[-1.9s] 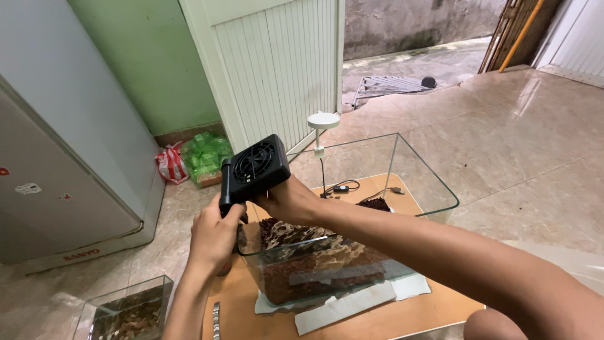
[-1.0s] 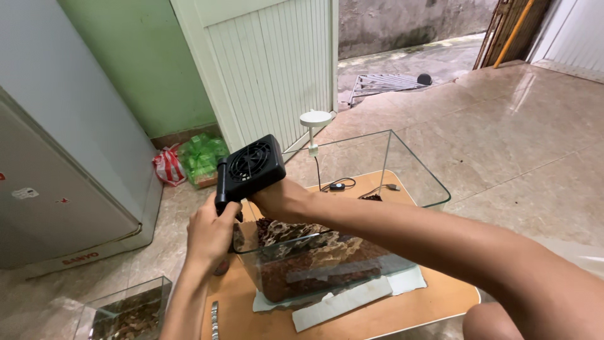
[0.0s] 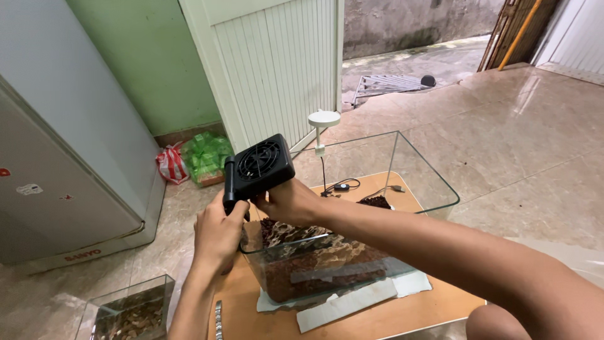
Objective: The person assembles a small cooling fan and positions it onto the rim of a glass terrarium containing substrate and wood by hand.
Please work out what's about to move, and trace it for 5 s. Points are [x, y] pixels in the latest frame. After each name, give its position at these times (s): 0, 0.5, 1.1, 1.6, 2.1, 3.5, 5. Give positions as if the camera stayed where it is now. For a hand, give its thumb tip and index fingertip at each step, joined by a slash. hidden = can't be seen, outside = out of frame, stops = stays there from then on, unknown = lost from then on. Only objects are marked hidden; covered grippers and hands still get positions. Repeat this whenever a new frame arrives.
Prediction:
left hand: [242, 206]/[244, 212] [241, 202]/[243, 206] [246, 202]/[244, 200] [247, 203]/[242, 203] [249, 201]/[243, 205] [249, 205]/[244, 214] [250, 206]/[242, 223]
right hand: [256, 192]/[258, 200] [254, 187]/[253, 194] [250, 191]/[254, 207] [262, 202]/[261, 218] [247, 198]/[253, 203] [290, 162]/[284, 179] [259, 202]/[259, 205]

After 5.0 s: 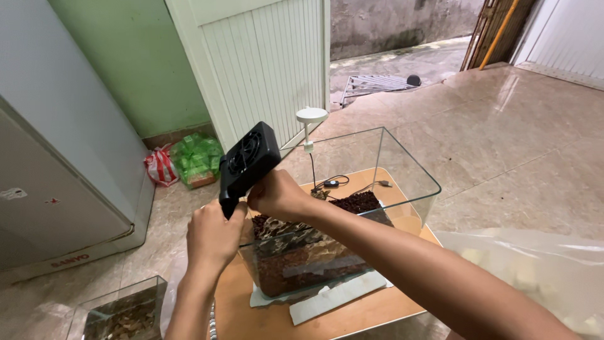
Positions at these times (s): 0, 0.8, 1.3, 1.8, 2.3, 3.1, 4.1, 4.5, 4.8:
right hand: [249, 202]/[248, 205] [241, 192]/[239, 205] [243, 199]/[245, 203] [234, 183]/[235, 186] [256, 198]/[254, 198] [253, 197]/[253, 204] [257, 197]/[254, 201] [253, 196]/[254, 201] [250, 193]/[246, 202]

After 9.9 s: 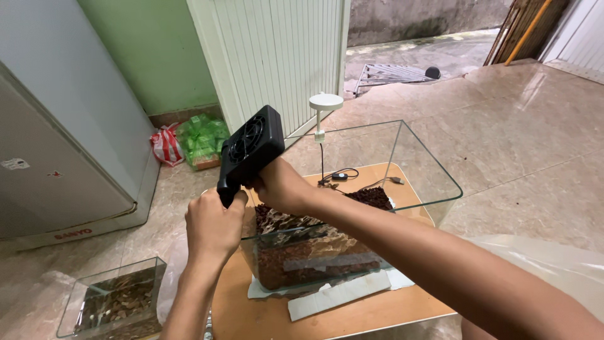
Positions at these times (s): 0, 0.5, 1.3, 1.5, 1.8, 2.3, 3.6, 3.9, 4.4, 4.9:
black clip-on cooling fan: [251, 148] [252, 148] [259, 151] [261, 150] [257, 148] [255, 149] [254, 148] [252, 147] [251, 146] [274, 145]
left hand: [235, 192]/[230, 213] [236, 195]/[229, 212] [244, 198]/[236, 214] [244, 198]/[235, 213] [243, 194]/[233, 212] [242, 194]/[231, 213] [236, 193]/[235, 209] [234, 193]/[233, 210] [238, 193]/[233, 210] [258, 182]/[232, 199]
right hand: [250, 178]/[251, 183] [251, 177]/[254, 184] [252, 175]/[253, 188] [258, 179]/[257, 181] [250, 181]/[259, 192] [257, 173]/[250, 182] [247, 181]/[248, 185] [250, 181]/[254, 189] [248, 180]/[262, 186] [246, 163]/[258, 169]

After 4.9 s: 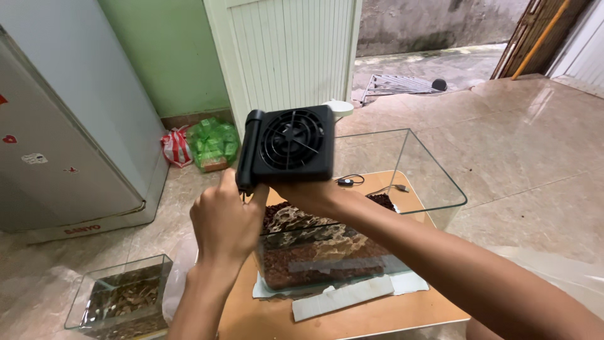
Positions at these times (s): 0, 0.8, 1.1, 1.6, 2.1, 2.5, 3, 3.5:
black clip-on cooling fan: [287, 147] [330, 158] [307, 154] [300, 159] [286, 170] [293, 175] [302, 182] [312, 188]
left hand: [270, 182]/[245, 198] [342, 203]/[336, 220] [331, 203]/[329, 219] [321, 210]/[324, 224] [311, 205]/[322, 224] [317, 206]/[321, 216] [318, 213]/[336, 214] [324, 218]/[345, 225]
right hand: [259, 164]/[270, 170] [335, 202]/[340, 193] [344, 202]/[336, 196] [340, 199]/[330, 197] [331, 204]/[321, 204] [328, 209]/[324, 199] [343, 215]/[332, 210] [353, 226]/[335, 223]

